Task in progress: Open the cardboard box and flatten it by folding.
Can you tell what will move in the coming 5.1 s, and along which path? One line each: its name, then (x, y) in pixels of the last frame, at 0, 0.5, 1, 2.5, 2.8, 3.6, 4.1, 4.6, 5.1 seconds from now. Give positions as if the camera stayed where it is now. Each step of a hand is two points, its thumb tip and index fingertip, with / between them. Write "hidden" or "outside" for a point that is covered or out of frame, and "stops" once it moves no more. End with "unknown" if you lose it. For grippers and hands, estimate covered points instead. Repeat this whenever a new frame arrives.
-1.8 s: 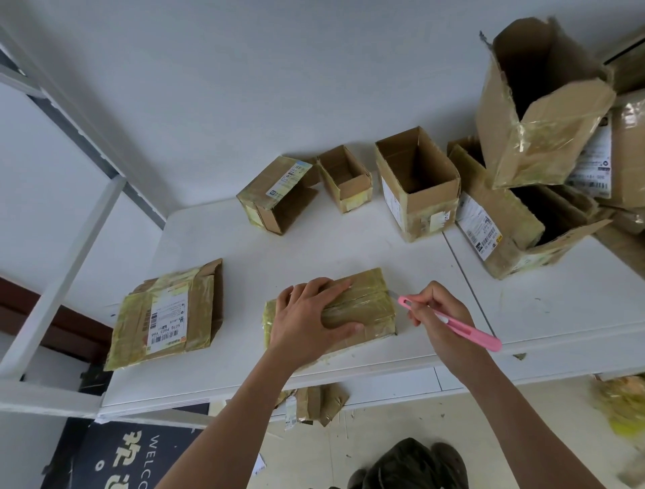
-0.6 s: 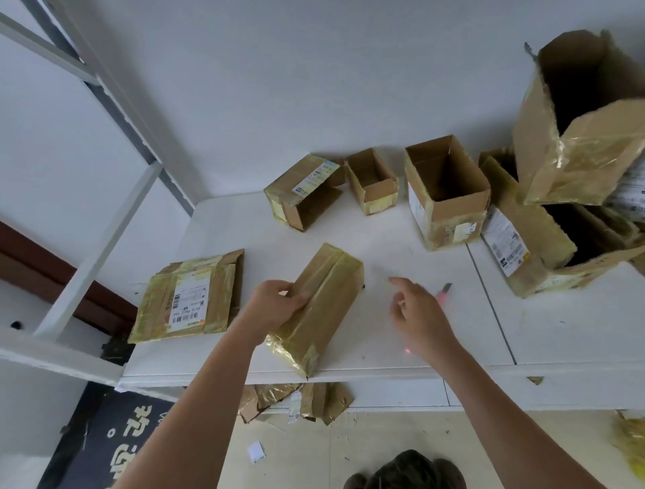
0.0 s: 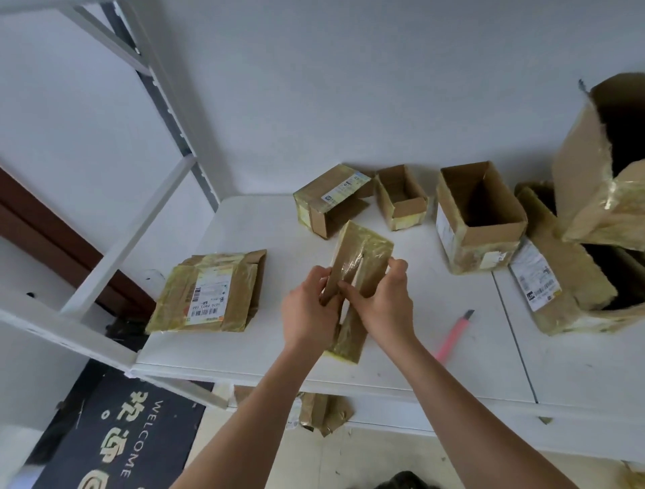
long taped cardboard box with white label: (353, 290) (344, 290) (354, 292) (359, 296) (343, 330) (339, 321) (243, 279) (221, 296) (212, 292)
left hand: (337, 292)/(335, 274) (319, 294)/(316, 275) (334, 295)/(326, 265) (298, 290)/(299, 256) (277, 342)/(288, 345) (282, 298)/(274, 290) (208, 324)/(198, 319) (207, 327)/(199, 304) (212, 286)/(219, 279)
right hand: (341, 281)/(380, 263) (355, 284)/(369, 265) (369, 294)/(397, 241) (421, 283)/(418, 257) (408, 350)/(378, 332) (365, 343)/(365, 310) (256, 312)/(265, 270) (228, 320)/(231, 296) (275, 279)/(270, 257)

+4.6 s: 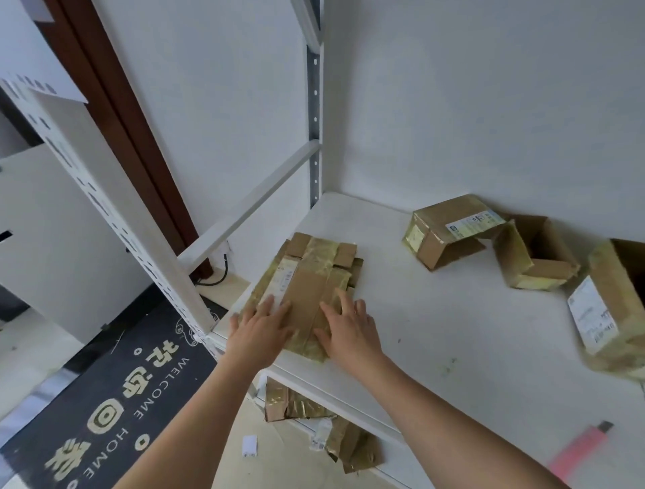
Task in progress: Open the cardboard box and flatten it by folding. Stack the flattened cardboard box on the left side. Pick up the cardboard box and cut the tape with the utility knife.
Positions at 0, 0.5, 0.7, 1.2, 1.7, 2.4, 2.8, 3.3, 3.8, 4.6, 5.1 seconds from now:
pink utility knife: (577, 453) (577, 453) (577, 453) (577, 453) (577, 453) (580, 476) (630, 428) (576, 389) (553, 381) outside outside
taped cardboard box with yellow and blue label: (453, 231) (453, 231) (453, 231) (452, 231) (457, 298) (464, 371) (460, 384) (484, 389) stops
left hand: (294, 324)/(289, 295) (317, 284)/(322, 278) (385, 269)/(378, 264) (406, 264)/(397, 259) (424, 290)/(413, 286) (483, 358)/(466, 317) (468, 374)/(456, 334) (484, 394)/(477, 350) (482, 388)/(475, 344) (487, 386)/(475, 344) (493, 399)/(508, 372)
right hand: (316, 324)/(323, 299) (382, 300)/(381, 273) (434, 286)/(437, 261) (439, 241)/(443, 224) (486, 322)/(492, 307) (573, 456)/(571, 410) (596, 410)/(611, 413) (528, 361)/(528, 358) (513, 356)/(508, 347) (563, 470)/outside (611, 472)/(601, 468)

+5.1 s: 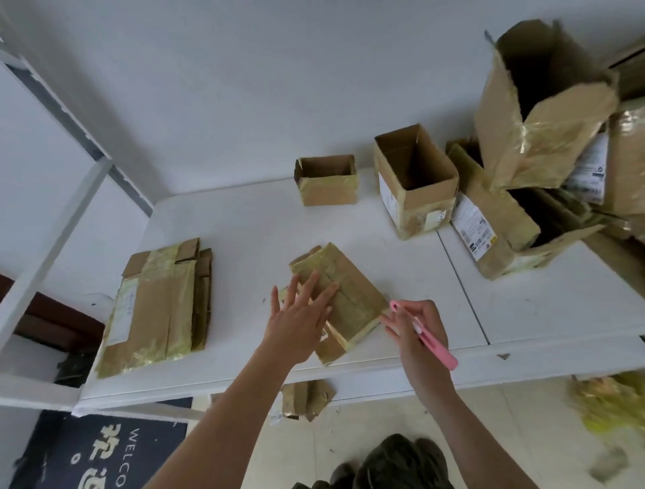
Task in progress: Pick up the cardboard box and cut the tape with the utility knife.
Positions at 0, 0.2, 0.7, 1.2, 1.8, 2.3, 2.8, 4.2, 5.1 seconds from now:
pink utility knife: (425, 337) (430, 304) (426, 325) (422, 325) (422, 330) (409, 357) (395, 321) (422, 329) (422, 325)
taped cardboard box with yellow and blue label: (335, 297) (328, 297) (329, 296) (328, 296) (328, 297) (328, 296) (316, 309) (326, 308) (316, 325)
left hand: (329, 305)/(335, 278) (348, 310)/(328, 297) (348, 309)/(343, 276) (349, 309)/(342, 276) (348, 310)/(342, 276) (347, 311)/(343, 276) (309, 294)/(283, 288) (346, 334)/(348, 285) (303, 304)/(292, 316)
right hand: (395, 309)/(394, 310) (400, 282)/(400, 286) (397, 298)/(396, 302) (389, 306)/(388, 313) (391, 304)/(394, 312) (377, 331)/(383, 343) (377, 298)/(374, 302) (390, 315)/(391, 323) (412, 311)/(407, 283)

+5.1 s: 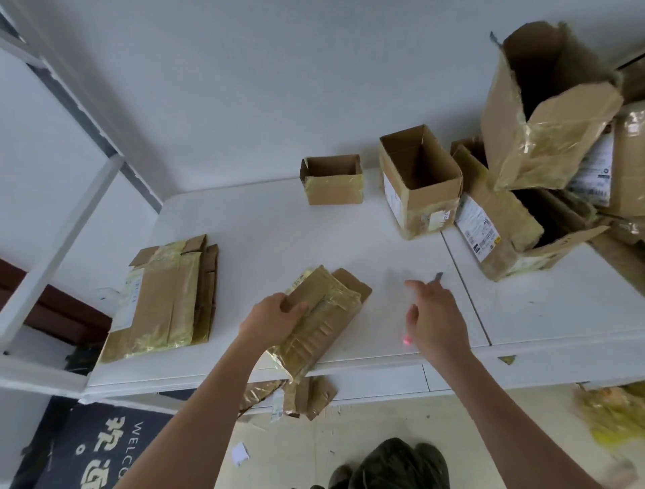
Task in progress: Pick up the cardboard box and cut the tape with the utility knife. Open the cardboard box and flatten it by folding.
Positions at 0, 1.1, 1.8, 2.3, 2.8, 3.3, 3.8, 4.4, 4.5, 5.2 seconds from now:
pink utility knife: (418, 315) (396, 299) stops
taped cardboard box with yellow and blue label: (317, 321) (320, 307) (325, 295) (324, 281) (331, 289) (338, 305) (334, 306) (322, 296) (323, 297) (308, 280)
left hand: (305, 300)/(294, 312) (305, 315)/(293, 296) (297, 304)/(294, 276) (313, 273)/(308, 241) (304, 274)/(296, 236) (319, 300)/(306, 269) (298, 289)/(301, 294) (279, 260)/(272, 251) (292, 276)/(263, 259) (249, 289)/(259, 293)
right hand: (413, 309)/(409, 281) (323, 312)/(339, 271) (333, 292)/(348, 250) (318, 275)/(347, 240) (371, 278)/(357, 250) (365, 302)/(359, 273) (356, 298)/(358, 271) (364, 277)/(363, 266) (365, 279)/(365, 267) (385, 299)/(351, 282)

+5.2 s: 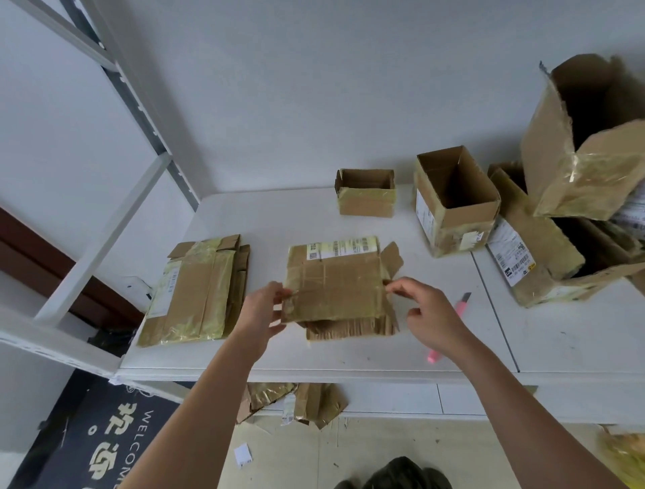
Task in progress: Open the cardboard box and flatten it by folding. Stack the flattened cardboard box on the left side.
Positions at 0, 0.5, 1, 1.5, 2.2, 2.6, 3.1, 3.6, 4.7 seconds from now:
taped cardboard box with yellow and blue label: (340, 287) (352, 274) (347, 282) (347, 287) (349, 287) (319, 286) (202, 269) (201, 283) (200, 290)
small taped cardboard box: (365, 193) (365, 193) (365, 193) (365, 193) (365, 193) (365, 193) (365, 193) (365, 193) (347, 237)
left hand: (283, 290)/(291, 295) (293, 285)/(306, 275) (331, 284)/(293, 282) (252, 295)/(259, 287) (299, 288)/(288, 278) (264, 261)/(270, 236) (176, 284)/(174, 264) (200, 289)/(208, 279) (306, 251)/(302, 244)
right hand: (415, 314)/(383, 294) (419, 249)/(408, 260) (409, 275)/(400, 285) (409, 316)/(392, 311) (357, 328)/(360, 298) (356, 290)/(346, 253) (231, 279)/(241, 254) (286, 272)/(288, 251) (364, 235)/(368, 248)

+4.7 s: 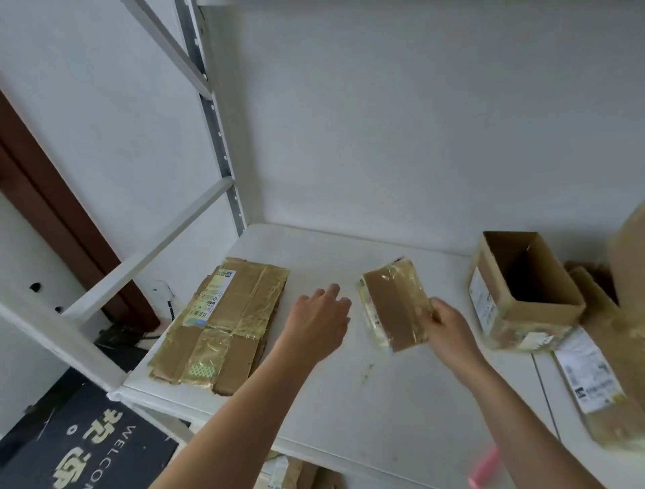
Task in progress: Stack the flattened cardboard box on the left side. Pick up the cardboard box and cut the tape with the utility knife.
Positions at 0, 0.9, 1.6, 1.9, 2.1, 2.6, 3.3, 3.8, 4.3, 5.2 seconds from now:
pink utility knife: (487, 467) (501, 473) (489, 399) (477, 400) (473, 399) (457, 403) outside outside (551, 472) outside
small taped cardboard box: (396, 305) (419, 411) (413, 410) (410, 409) (411, 409) (409, 409) (413, 409) (423, 416) (413, 397) (412, 395)
left hand: (348, 310)/(344, 300) (422, 404)/(416, 370) (415, 401)/(387, 343) (400, 391)/(391, 344) (403, 391)/(392, 344) (402, 390)/(391, 344) (401, 395)/(393, 347) (417, 396)/(394, 360) (411, 386)/(423, 358) (423, 408)/(422, 357)
right hand: (415, 307)/(418, 323) outside/(508, 469) (435, 369)/(434, 367) (432, 369)/(431, 368) (432, 368)/(430, 366) (422, 370)/(423, 371) (439, 458)/(441, 469) outside/(516, 481) (490, 410)/(490, 411) (483, 433)/(482, 445)

